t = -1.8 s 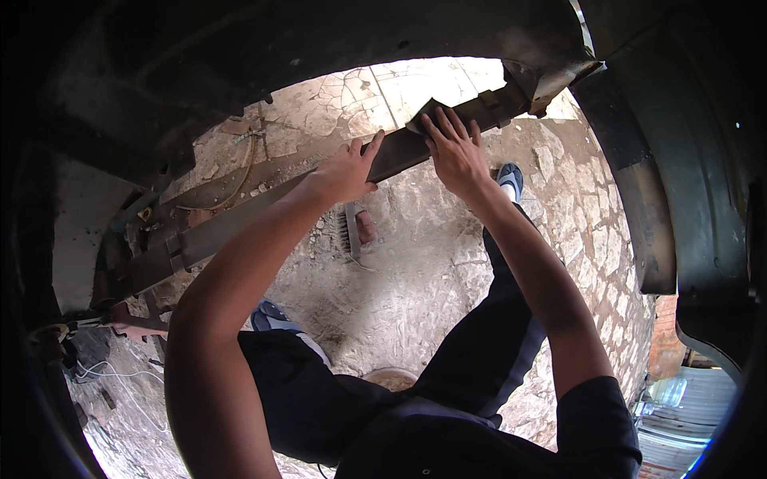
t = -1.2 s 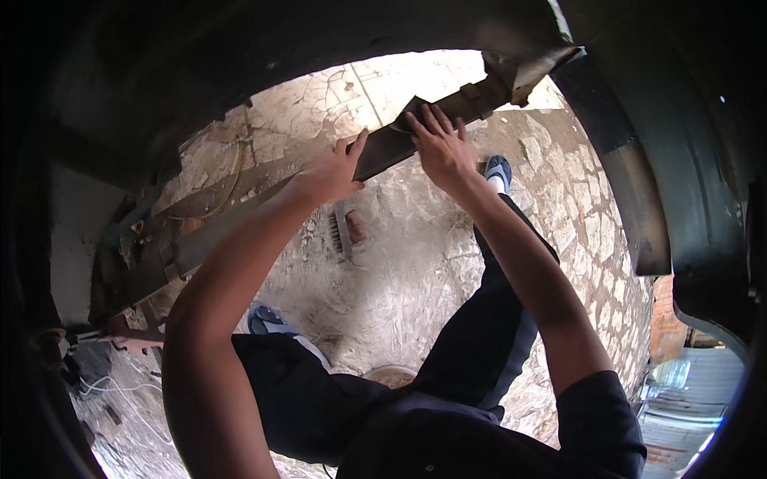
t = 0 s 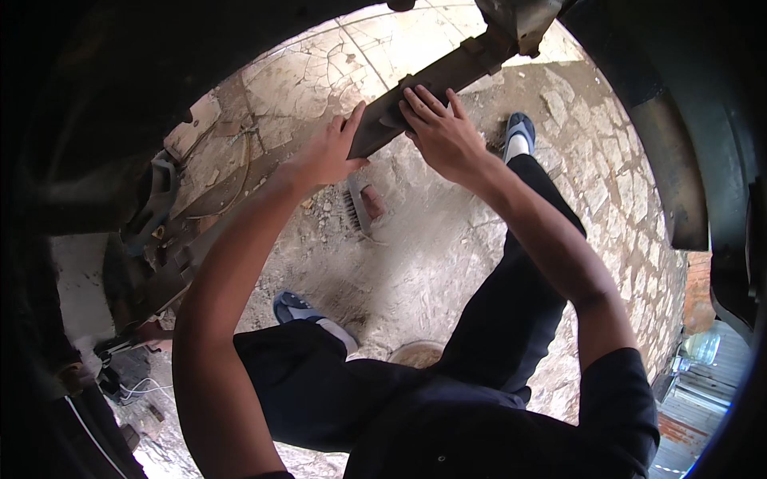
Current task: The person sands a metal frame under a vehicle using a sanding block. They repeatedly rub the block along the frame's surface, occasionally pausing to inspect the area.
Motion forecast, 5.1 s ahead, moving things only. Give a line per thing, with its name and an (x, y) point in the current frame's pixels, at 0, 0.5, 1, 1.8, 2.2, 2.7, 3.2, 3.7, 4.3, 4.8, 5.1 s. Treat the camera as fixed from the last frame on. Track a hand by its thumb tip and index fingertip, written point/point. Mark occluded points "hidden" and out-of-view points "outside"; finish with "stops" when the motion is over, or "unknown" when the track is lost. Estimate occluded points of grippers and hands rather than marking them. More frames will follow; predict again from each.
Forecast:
dark folded sandpaper: (407, 105) (410, 92) (415, 87) (422, 83) (411, 96) (410, 92) (409, 83) stops
left hand: (364, 162)/(358, 100) (362, 162)/(358, 101) (359, 163)/(355, 101) (361, 163)/(358, 100) (360, 163)/(358, 101) (364, 166)/(359, 107) (366, 162)/(359, 103) (365, 160)/(360, 102) (361, 162)/(356, 105) (371, 135)/(367, 111) (399, 171)/(407, 154)
right hand: (410, 129)/(405, 98) (410, 112)/(403, 81) (410, 115)/(404, 85) (426, 110)/(416, 81) (423, 120)/(410, 90) (426, 117)/(416, 88) (418, 105)/(408, 79) (415, 107)/(406, 80) (420, 103)/(411, 76) stops

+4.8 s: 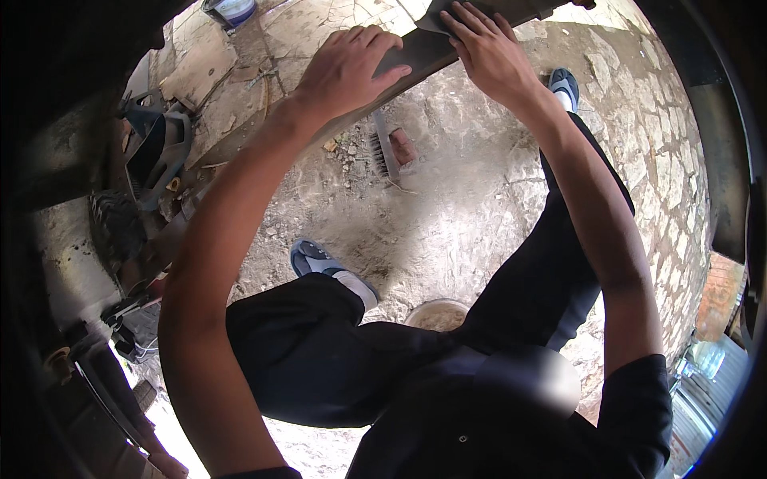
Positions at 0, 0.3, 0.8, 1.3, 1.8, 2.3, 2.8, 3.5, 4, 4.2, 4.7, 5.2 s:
dark folded sandpaper: (441, 16) (442, 15) (435, 25) (441, 27) (449, 22) (443, 25) (444, 22) (447, 21) (440, 44) (441, 41) (445, 33) (448, 25)
left hand: (402, 71)/(398, 45) (435, 110)/(445, 90) (445, 130)/(448, 116) (397, 102)/(392, 62) (389, 99)/(383, 47) (391, 100)/(379, 49) (390, 103)/(373, 56) (394, 100)/(376, 54) (389, 98)/(372, 51) (386, 94)/(368, 45) (388, 93)/(366, 50) (391, 98)/(374, 51)
right hand: (457, 39)/(449, 10) (458, 38)/(449, 8) (456, 45)/(444, 17) (454, 53)/(444, 23) (459, 49)/(451, 17) (448, 53)/(445, 20) (448, 48)/(441, 18) (457, 44)/(446, 14) (445, 44)/(436, 12) (449, 44)/(440, 14) (455, 44)/(445, 13) (451, 37)/(446, 8)

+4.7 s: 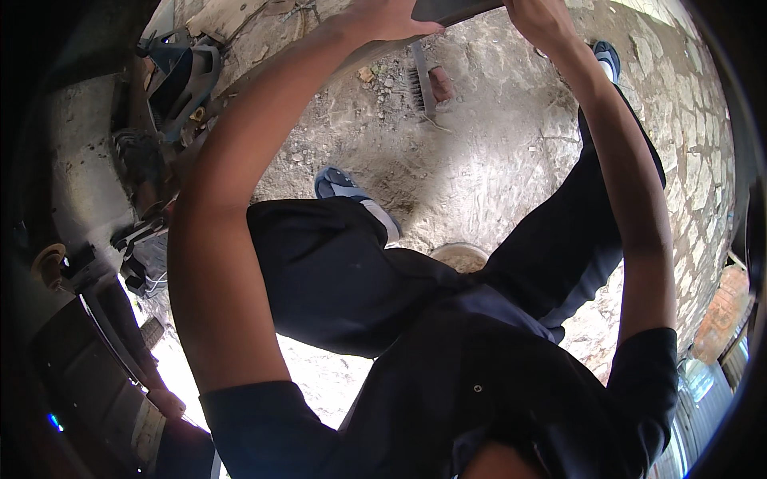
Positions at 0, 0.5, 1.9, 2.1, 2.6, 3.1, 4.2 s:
right hand: outside outside outside outside outside outside (524, 7)/outside

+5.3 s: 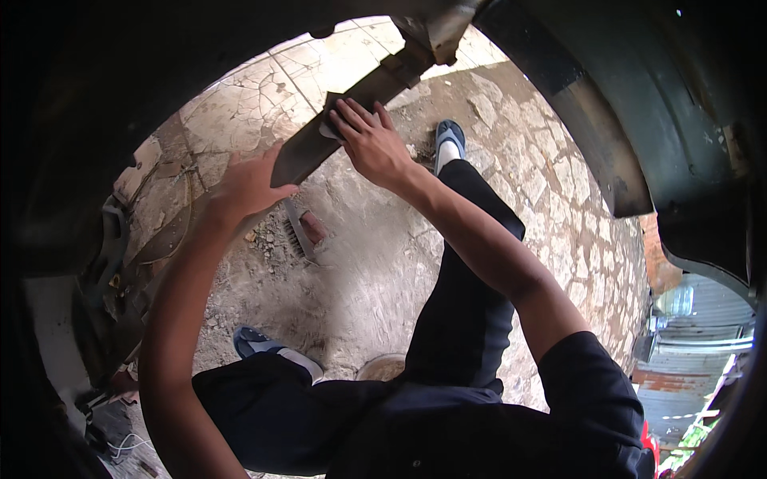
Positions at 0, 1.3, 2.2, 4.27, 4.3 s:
left hand: (293, 188)/(276, 139) (297, 187)/(280, 139) (285, 203)/(274, 142) (302, 190)/(278, 143) (302, 191)/(279, 144)

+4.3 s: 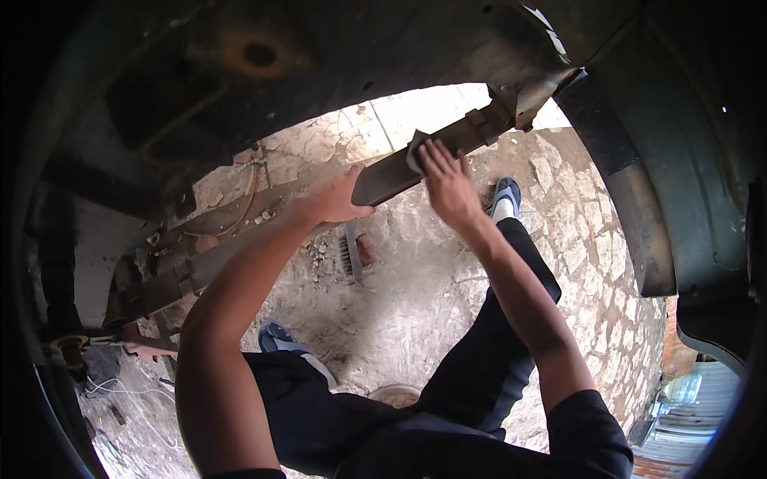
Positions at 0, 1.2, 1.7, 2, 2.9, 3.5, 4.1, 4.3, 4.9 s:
dark folded sandpaper: (422, 152) (400, 158) (420, 150) (452, 131) (415, 150) (441, 138) (445, 140) (443, 138) (436, 139)
right hand: (427, 174)/(422, 146) (408, 175)/(401, 147) (422, 173)/(417, 144) (447, 147)/(450, 135) (427, 175)/(418, 148) (445, 163)/(441, 138) (457, 169)/(438, 137) (455, 164)/(437, 134) (447, 161)/(434, 132)

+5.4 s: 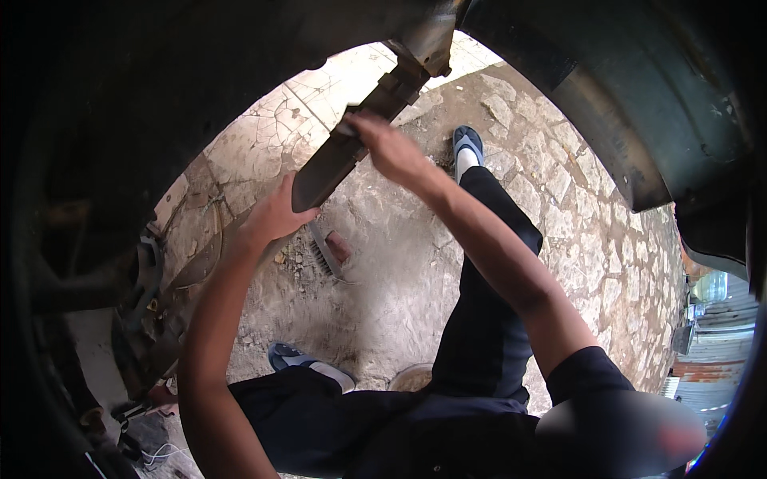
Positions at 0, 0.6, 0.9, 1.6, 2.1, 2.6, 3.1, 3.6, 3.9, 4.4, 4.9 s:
dark folded sandpaper: (352, 123) (348, 136) (355, 132) (364, 119) (355, 120) (364, 123) (365, 122) (370, 107) (370, 108) (370, 112) (366, 98)
right hand: (367, 138)/(349, 118) (362, 155)/(348, 131) (370, 146)/(357, 122) (377, 135)/(366, 110) (370, 137)/(356, 116) (378, 137)/(366, 114) (381, 138)/(365, 118) (376, 131)/(364, 113) (380, 130)/(370, 111) (384, 129)/(368, 114) (371, 120)/(363, 105)

